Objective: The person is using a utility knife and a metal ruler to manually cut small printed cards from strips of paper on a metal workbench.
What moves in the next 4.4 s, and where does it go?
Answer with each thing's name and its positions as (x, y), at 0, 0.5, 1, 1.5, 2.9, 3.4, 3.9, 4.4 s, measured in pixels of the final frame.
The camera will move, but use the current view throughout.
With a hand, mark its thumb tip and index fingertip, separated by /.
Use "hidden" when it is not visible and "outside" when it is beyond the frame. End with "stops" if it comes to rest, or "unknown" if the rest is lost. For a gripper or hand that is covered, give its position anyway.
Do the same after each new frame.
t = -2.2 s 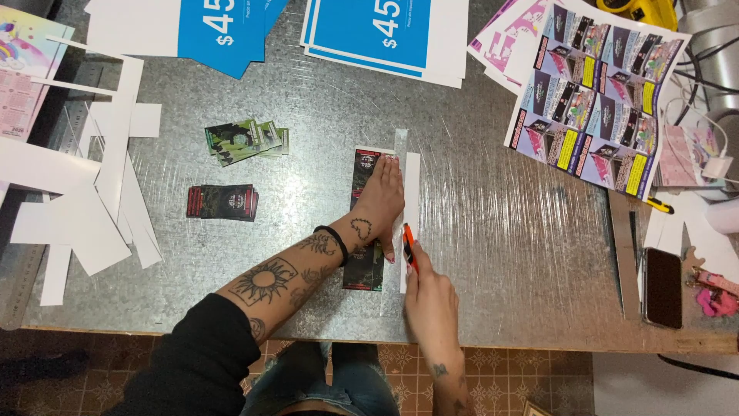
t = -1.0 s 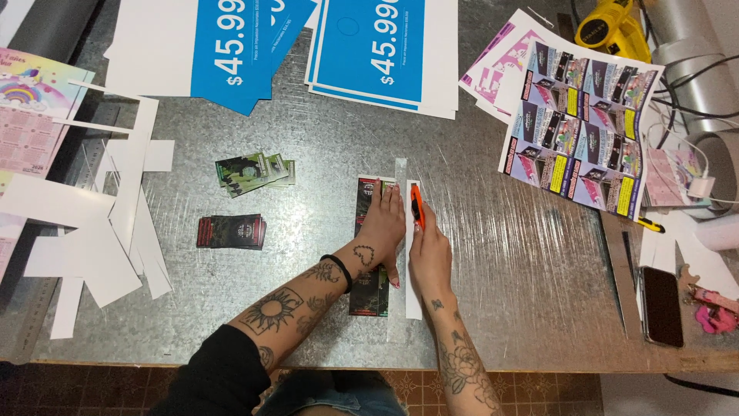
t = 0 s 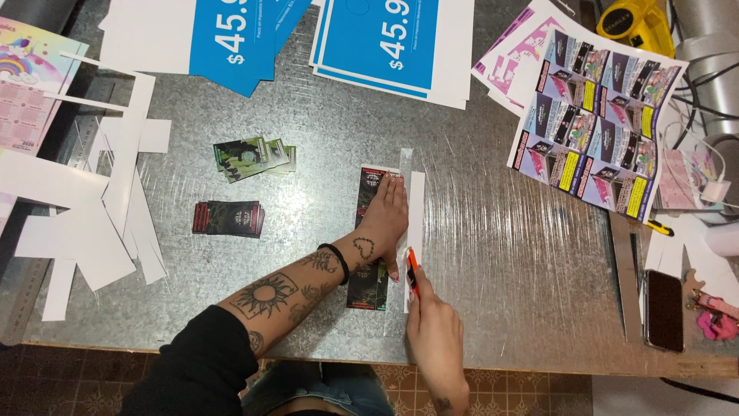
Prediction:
orange utility knife: (412, 270) (409, 354) (437, 358) (479, 316) (469, 293) (448, 316) (424, 283) (386, 247)
metal ruler: (402, 237) (401, 240) (401, 240) (401, 243) (372, 237) stops
white paper offcut strip: (416, 239) (416, 239) (416, 239) (427, 223) (416, 244) (416, 244) (419, 144) outside
left hand: (392, 285)/(407, 194) (392, 286)/(408, 195) (393, 284)/(409, 192) (394, 283)/(408, 193) (380, 278)/(393, 190) (401, 295)/(427, 235) (423, 156)/(432, 157) outside
right hand: (418, 300)/(421, 266) (408, 392)/(418, 353) (449, 376)/(446, 349) (488, 335)/(486, 304) (471, 300)/(470, 309) (456, 317)/(447, 321) (415, 289)/(406, 257) (393, 260)/(386, 246)

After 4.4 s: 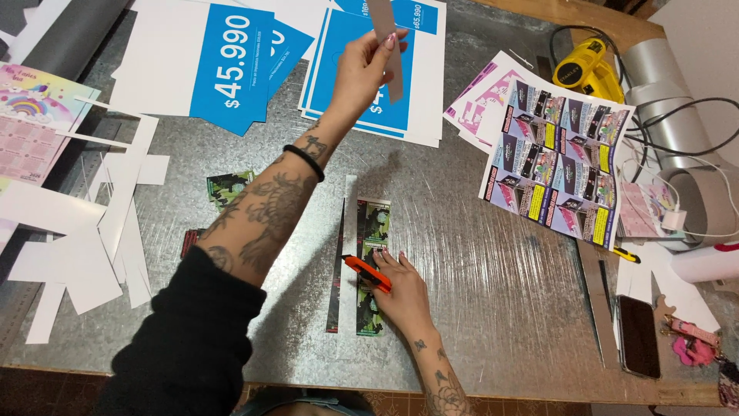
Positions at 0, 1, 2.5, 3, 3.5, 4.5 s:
orange utility knife: (367, 273) (422, 325) (480, 263) (393, 280) (399, 243) (389, 368)
metal ruler: (349, 266) (349, 266) (336, 240) (291, 215) (366, 223) (382, 248)
green and dark red printed card strip: (363, 267) (363, 267) (407, 253) (368, 252) (374, 252) (361, 252)
white paper offcut strip: (387, 44) (107, 230) stops
left hand: (395, 38)/(406, 29) (305, 327)/(316, 298) (324, 325)/(323, 283) (266, 303)/(270, 257) (355, 297)/(358, 248) (386, 256)/(397, 216)
right hand: (374, 285)/(368, 272) (421, 337)/(421, 324) (447, 262)/(458, 248) (390, 292)/(379, 264) (390, 270)/(388, 265) (369, 368)/(356, 330)

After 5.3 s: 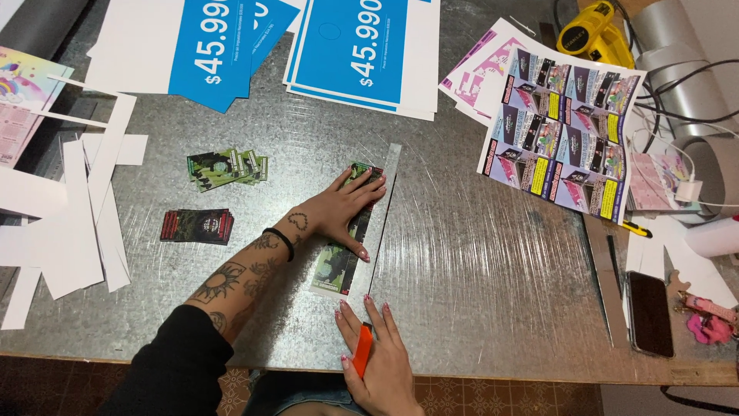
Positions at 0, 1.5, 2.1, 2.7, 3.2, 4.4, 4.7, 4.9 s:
orange utility knife: (363, 350) (359, 359) (362, 359) (363, 357) (363, 373) stops

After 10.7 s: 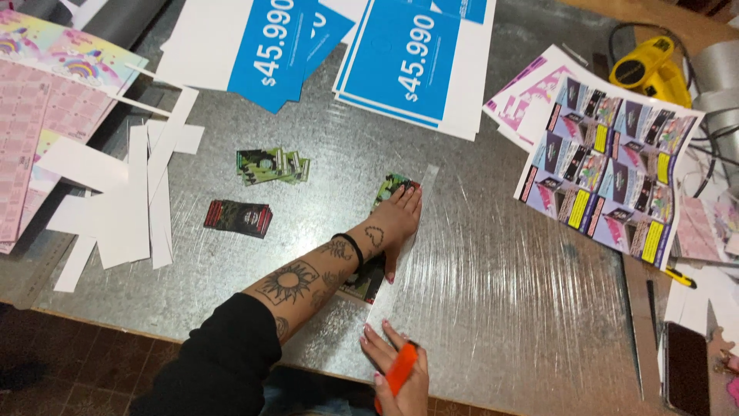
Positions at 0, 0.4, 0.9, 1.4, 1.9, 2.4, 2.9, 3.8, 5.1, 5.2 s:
orange utility knife: (398, 372) (463, 236) (440, 209) (439, 209) (429, 213) (412, 261) (393, 336) (451, 245) (437, 198) (438, 202)
left hand: (384, 284)/(423, 201) (387, 287)/(422, 204) (399, 242)/(423, 204) (404, 249)/(422, 205) (399, 251)/(421, 204) (397, 267)/(421, 214) (401, 272)/(417, 193) (391, 259)/(427, 208) (398, 239)/(422, 201) (400, 232)/(423, 199)
right hand: (378, 371)/(360, 337) (465, 259)/(454, 277) (433, 227)/(443, 206) (435, 221)/(438, 206) (421, 230)/(429, 214) (410, 283)/(420, 260) (385, 361)/(401, 333) (442, 272)/(454, 245) (434, 220)/(443, 202) (434, 219)/(443, 202)

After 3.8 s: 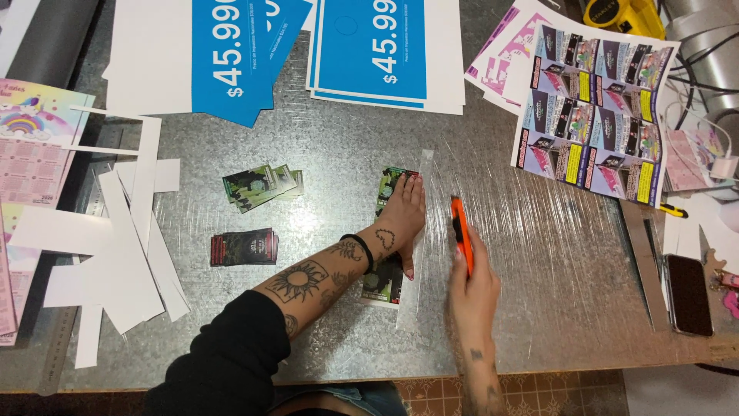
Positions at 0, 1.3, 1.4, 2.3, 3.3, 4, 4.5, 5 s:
orange utility knife: (462, 233) (437, 187) (439, 191) (426, 249) (527, 377) (463, 359) (414, 345) (378, 347)
thin white paper sliver: hidden hidden hidden (420, 279) hidden (462, 338) (135, 231) hidden
left hand: (400, 251)/(426, 194) (408, 237)/(424, 194) (409, 231)/(425, 192) (411, 255)/(424, 196) (437, 289)/(439, 230) (450, 375)/(456, 364) (126, 254)/(145, 232) (261, 218)/(262, 199)
right hand: (458, 262)/(465, 233) (439, 210)/(444, 189) (439, 210)/(444, 189) (432, 278)/(434, 247) (530, 396)/(535, 377) unknown

